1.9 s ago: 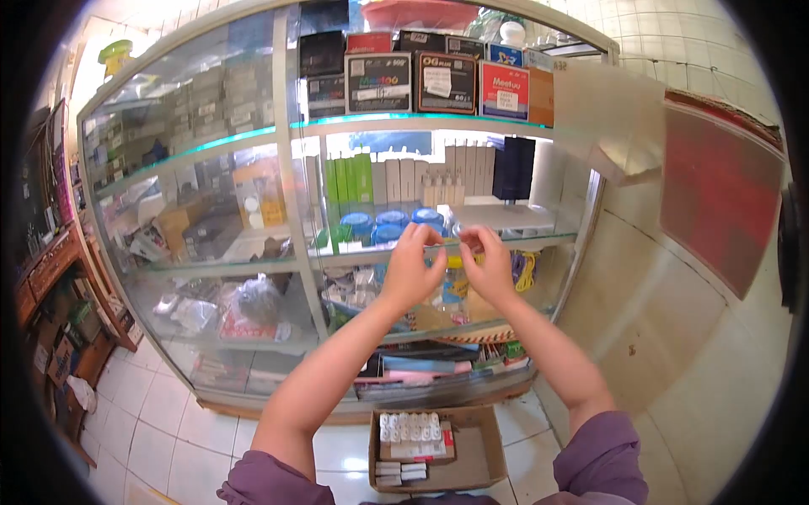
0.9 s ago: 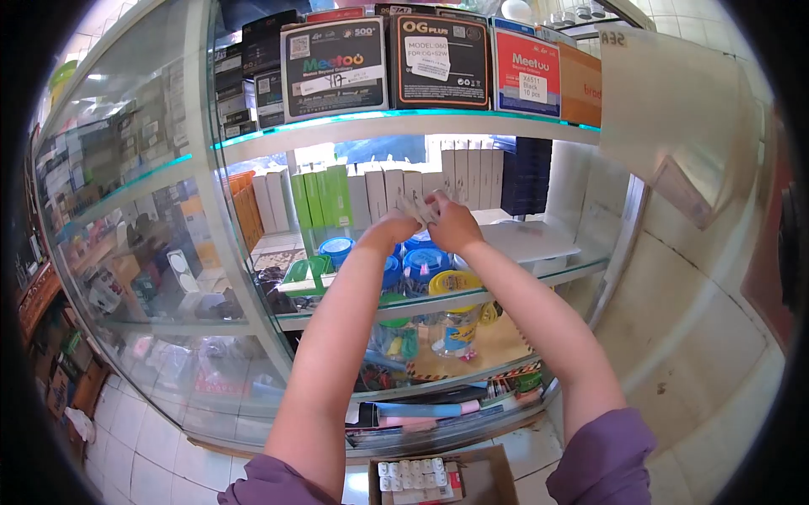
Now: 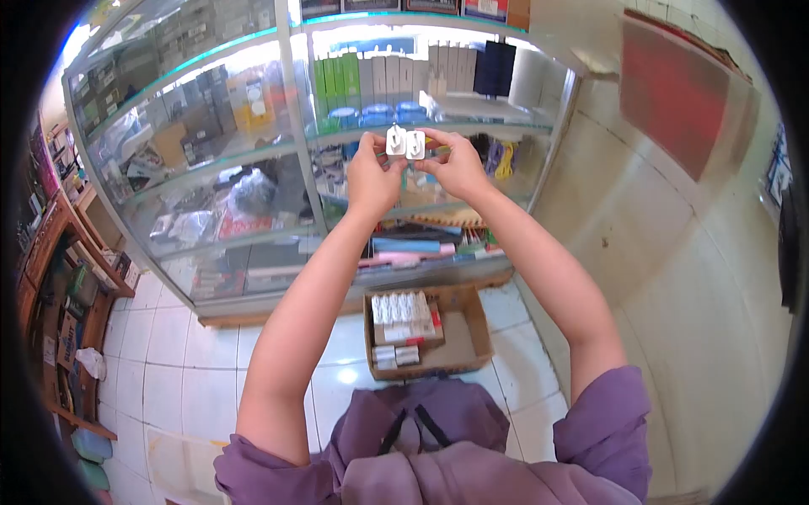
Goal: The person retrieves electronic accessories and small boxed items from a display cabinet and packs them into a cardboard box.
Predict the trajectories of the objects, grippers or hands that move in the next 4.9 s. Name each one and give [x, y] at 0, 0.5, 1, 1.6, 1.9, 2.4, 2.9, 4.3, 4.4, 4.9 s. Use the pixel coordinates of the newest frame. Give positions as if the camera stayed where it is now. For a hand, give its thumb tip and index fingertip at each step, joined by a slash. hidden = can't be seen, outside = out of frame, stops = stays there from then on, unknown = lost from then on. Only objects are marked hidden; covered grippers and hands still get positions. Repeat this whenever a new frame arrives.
pair of white plug chargers: [404, 143] [401, 312] [393, 333] [389, 330] stops
pair of white plug chargers: [436, 86] [436, 86] [436, 86] [436, 86] [436, 86] [436, 86] [436, 86] [415, 78] [417, 83] [431, 115]
left hand: [405, 162]/[386, 146] [401, 327]/[386, 316] [394, 343]/[382, 336] [394, 343]/[380, 339] [392, 341]/[376, 338] [389, 337]/[376, 337] [403, 346]/[391, 347] [418, 85]/[410, 88] [409, 87]/[402, 88] [424, 128]/[408, 111]
right hand: [418, 167]/[419, 135] [410, 324]/[408, 298] [396, 346]/[399, 327] [397, 343]/[399, 334] [392, 342]/[394, 333] [393, 340]/[395, 332] [403, 341]/[403, 332] [422, 86]/[428, 81] [419, 91]/[425, 83] [443, 129]/[447, 109]

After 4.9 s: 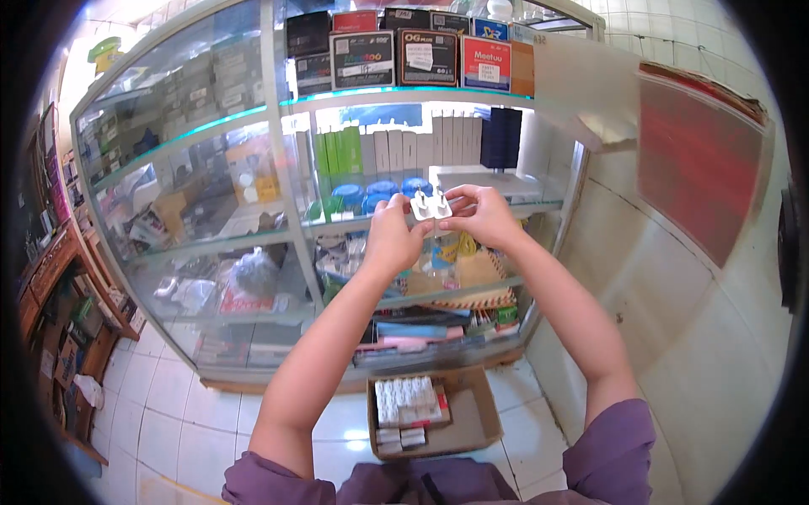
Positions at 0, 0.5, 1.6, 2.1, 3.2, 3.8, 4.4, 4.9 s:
pair of white plug chargers: [431, 206] [435, 381] [422, 410] [417, 413] [407, 412] stops
left hand: [423, 223]/[405, 203] [435, 395]/[425, 375] [418, 420]/[409, 406] [413, 425]/[410, 424] [400, 425]/[402, 421] [396, 429]/[401, 427] [392, 324]/[392, 312] [382, 159]/[373, 149]
right hand: [443, 225]/[447, 200] [446, 393]/[448, 371] [429, 422]/[433, 410] [426, 424]/[429, 412] [412, 425]/[417, 414] [418, 431]/[428, 418] [428, 341]/[426, 322] [405, 173]/[403, 155]

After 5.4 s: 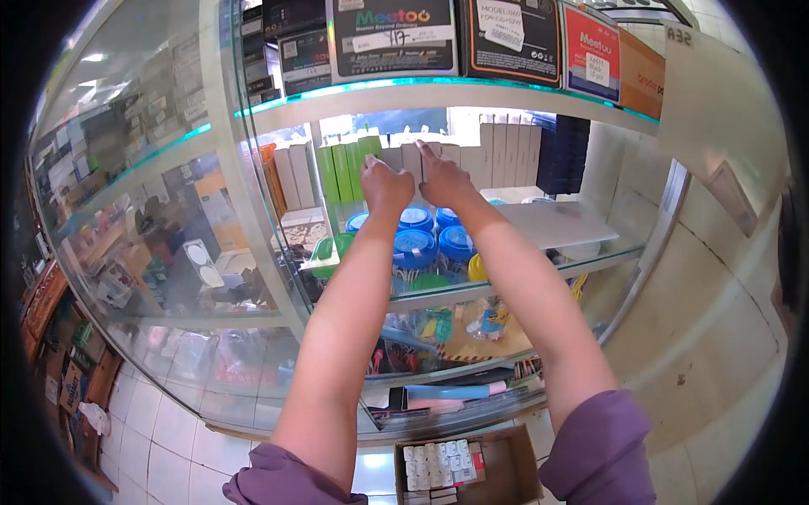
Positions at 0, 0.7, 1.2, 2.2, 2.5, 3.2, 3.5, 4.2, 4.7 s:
pair of white boxes with dark logo: [401, 160] [402, 152] [429, 182] [531, 456] [510, 451] [502, 447] [498, 447] stops
left hand: [399, 173]/[371, 157] [407, 181]/[376, 165] [426, 221]/[398, 205] [537, 490]/[519, 471] [518, 470]/[501, 459] [508, 462]/[497, 457] [501, 461]/[493, 462] [492, 467]/[483, 462] [498, 488]/[493, 484]
right hand: [425, 188]/[422, 143] [413, 186]/[419, 158] [448, 216]/[445, 194] [545, 484]/[554, 467] [524, 458]/[527, 454] [517, 449]/[518, 448] [510, 451]/[513, 447] [500, 460]/[508, 443] [500, 466]/[511, 449]

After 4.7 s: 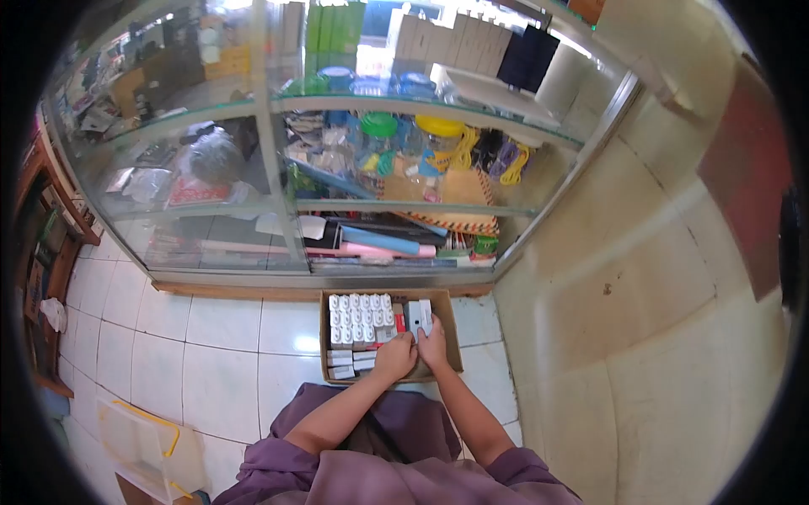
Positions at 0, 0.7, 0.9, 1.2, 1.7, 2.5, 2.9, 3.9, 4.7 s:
slim white box: [408, 37] [408, 37] [408, 37] [397, 30] [418, 24] [479, 275] [453, 322] [433, 310] [436, 317]
left hand: [415, 347]/[410, 343] [398, 56]/[397, 45] [392, 23]/[385, 25] [400, 8]/[393, 21] [411, 10]/[387, 26] [483, 308]/[462, 281] [459, 331]/[445, 312] [431, 327]/[433, 315] [409, 240]/[417, 221]
right hand: [420, 329]/[433, 315] [410, 75]/[416, 53] [415, 40]/[428, 18] [409, 33]/[419, 9] [403, 20]/[420, 20] [490, 319]/[503, 298] [456, 345]/[469, 328] [426, 333]/[445, 318] [440, 249]/[437, 236]

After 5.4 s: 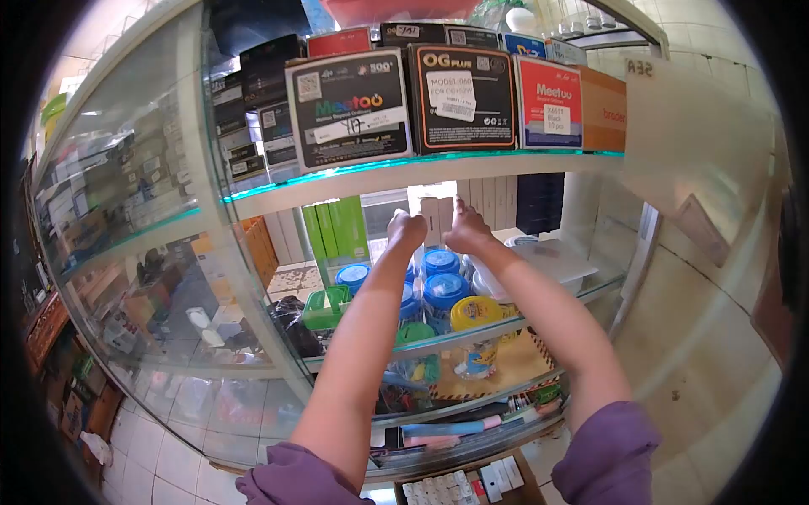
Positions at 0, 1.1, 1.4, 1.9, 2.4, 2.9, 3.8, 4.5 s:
pair of white boxes: [436, 218] [414, 226] [418, 227] [425, 235] [449, 315] outside [524, 500] [518, 503]
left hand: [419, 214]/[406, 217] [412, 209]/[379, 210] [412, 233]/[399, 199] [409, 205]/[379, 210] [435, 280]/[407, 269] outside/[498, 484] outside/[501, 492] outside/[499, 499]
right hand: [447, 232]/[458, 197] [435, 227]/[424, 185] [440, 223]/[422, 200] [445, 224]/[433, 203] [464, 272]/[465, 268] outside/[537, 475] [532, 496]/[535, 484] outside/[533, 497]

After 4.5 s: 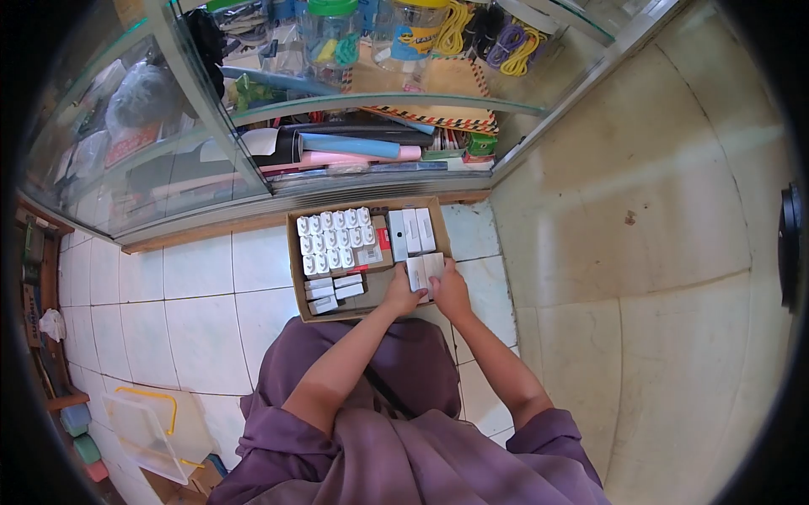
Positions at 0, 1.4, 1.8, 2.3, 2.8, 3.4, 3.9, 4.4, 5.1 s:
pair of green boxes: outside outside outside outside outside outside outside outside [395, 94]
left hand: [425, 290]/[405, 262] [415, 298]/[407, 291] [400, 262]/[400, 250] unknown
right hand: [432, 280]/[443, 268] [430, 282]/[429, 278] [401, 239]/[402, 221] outside outside outside outside outside [540, 41]/[426, 91]

